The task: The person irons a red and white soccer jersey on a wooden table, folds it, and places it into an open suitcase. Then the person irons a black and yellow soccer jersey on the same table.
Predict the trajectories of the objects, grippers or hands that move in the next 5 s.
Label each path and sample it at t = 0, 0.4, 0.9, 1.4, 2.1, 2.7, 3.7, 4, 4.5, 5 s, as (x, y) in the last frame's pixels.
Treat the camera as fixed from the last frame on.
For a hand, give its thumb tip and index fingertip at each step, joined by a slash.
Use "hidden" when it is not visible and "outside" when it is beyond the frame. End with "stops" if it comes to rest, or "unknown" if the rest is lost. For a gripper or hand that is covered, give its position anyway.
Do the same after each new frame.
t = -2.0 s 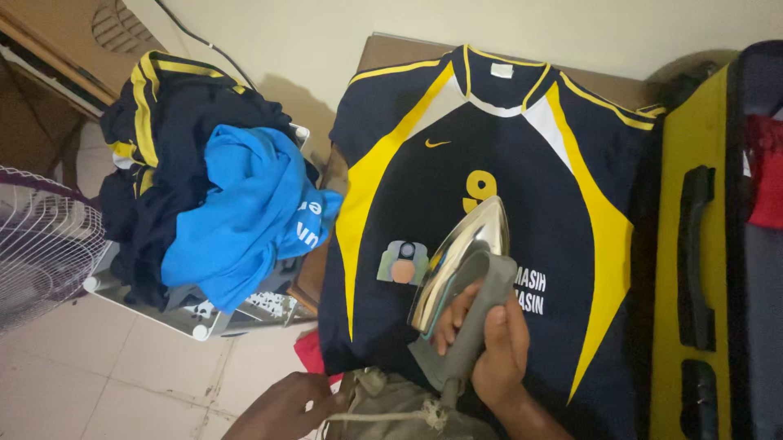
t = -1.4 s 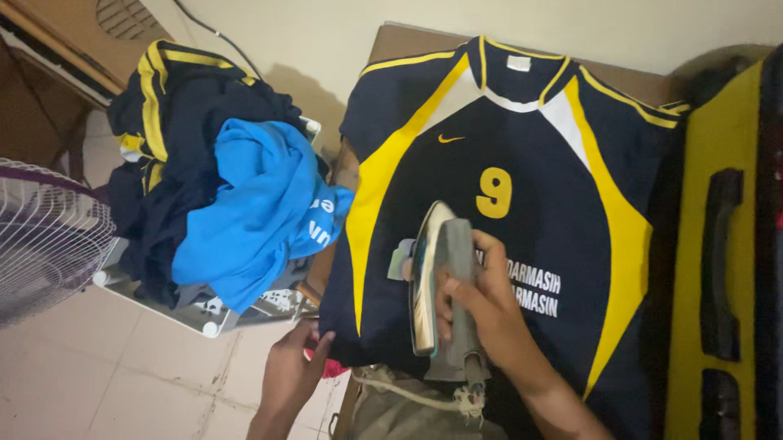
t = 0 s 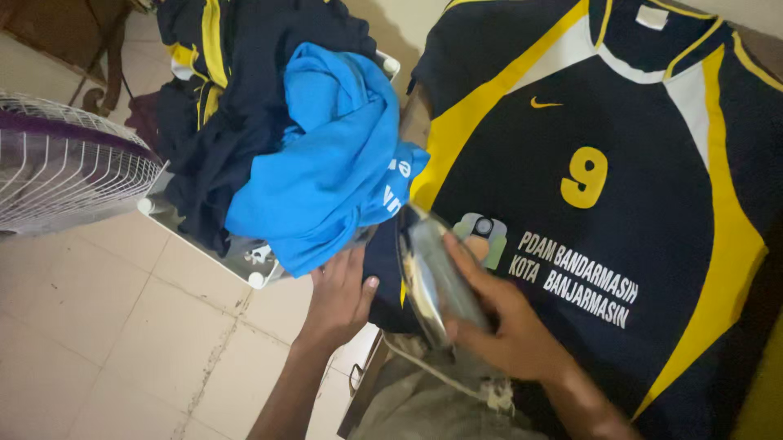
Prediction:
grey and chrome clothes iron: (440, 281) (434, 288) (427, 293) (427, 286) (463, 277) (493, 283) (510, 273) (493, 281) (494, 272) (512, 277)
left hand: (373, 282)/(362, 246) (372, 279)/(360, 246) (370, 277)/(355, 238) (371, 281)/(351, 243) (407, 272)/(386, 222) (411, 280)/(407, 211) (417, 259)/(387, 205) (417, 257)/(387, 205) stops
right hand: (450, 329)/(451, 242) (442, 333)/(436, 246) (450, 337)/(427, 252) (444, 332)/(421, 244) (470, 320)/(471, 229) (501, 328)/(515, 239) (514, 313)/(539, 228) (503, 321)/(516, 233) (497, 310)/(512, 224) (517, 320)/(537, 239)

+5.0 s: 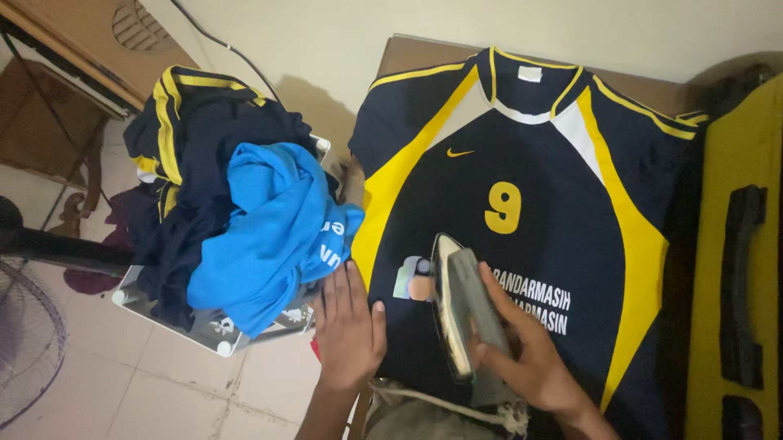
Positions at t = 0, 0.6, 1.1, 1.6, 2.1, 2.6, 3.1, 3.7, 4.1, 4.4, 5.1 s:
grey and chrome clothes iron: (469, 313) (488, 326) (454, 319) (419, 299) (410, 281) (412, 275) (416, 269) (426, 276) (436, 292) (437, 286) (446, 311)
left hand: (378, 303)/(348, 263) (379, 303)/(348, 264) (367, 303)/(346, 266) (366, 303)/(341, 266) (366, 306)/(344, 264) (365, 306)/(344, 264) (367, 311)/(347, 265) (385, 292)/(356, 251) (378, 290)/(360, 249) (374, 295)/(364, 253) (390, 298)/(387, 256)
right hand: (478, 353)/(485, 275) (499, 364)/(510, 285) (466, 356)/(457, 280) (422, 311)/(402, 248) (415, 296)/(400, 231) (415, 284)/(406, 219) (422, 280)/(413, 216) (426, 285)/(425, 219) (435, 304)/(439, 237) (432, 297)/(444, 231) (444, 329)/(455, 261)

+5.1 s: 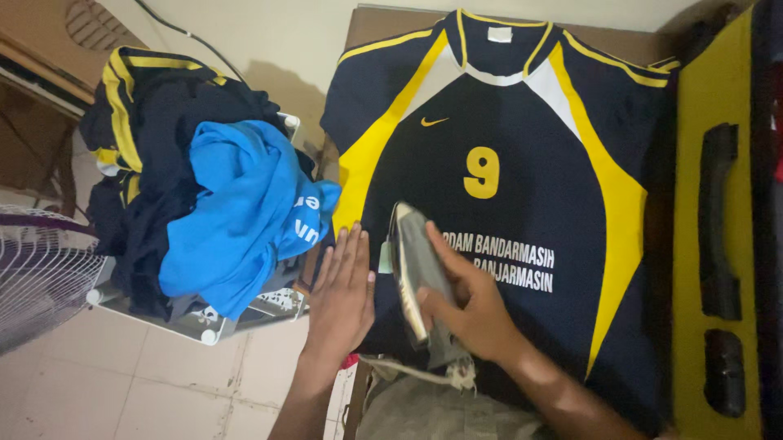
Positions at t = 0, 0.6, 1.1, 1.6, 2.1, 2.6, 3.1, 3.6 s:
grey and chrome clothes iron: (423, 279) (434, 298) (444, 302) (450, 305) (467, 306) (469, 304) (478, 307) (488, 304)
left hand: (368, 273)/(362, 232) (387, 274)/(377, 232) (399, 270)/(395, 233) (403, 271)/(396, 228) (421, 269)/(410, 228) (427, 274)/(422, 230) stops
right hand: (422, 296)/(428, 229) (435, 318)/(446, 252) (447, 324)/(460, 256) (453, 325)/(471, 259) (467, 326)/(487, 261) (471, 324)/(489, 259) (480, 323)/(498, 258) (490, 321)/(510, 258)

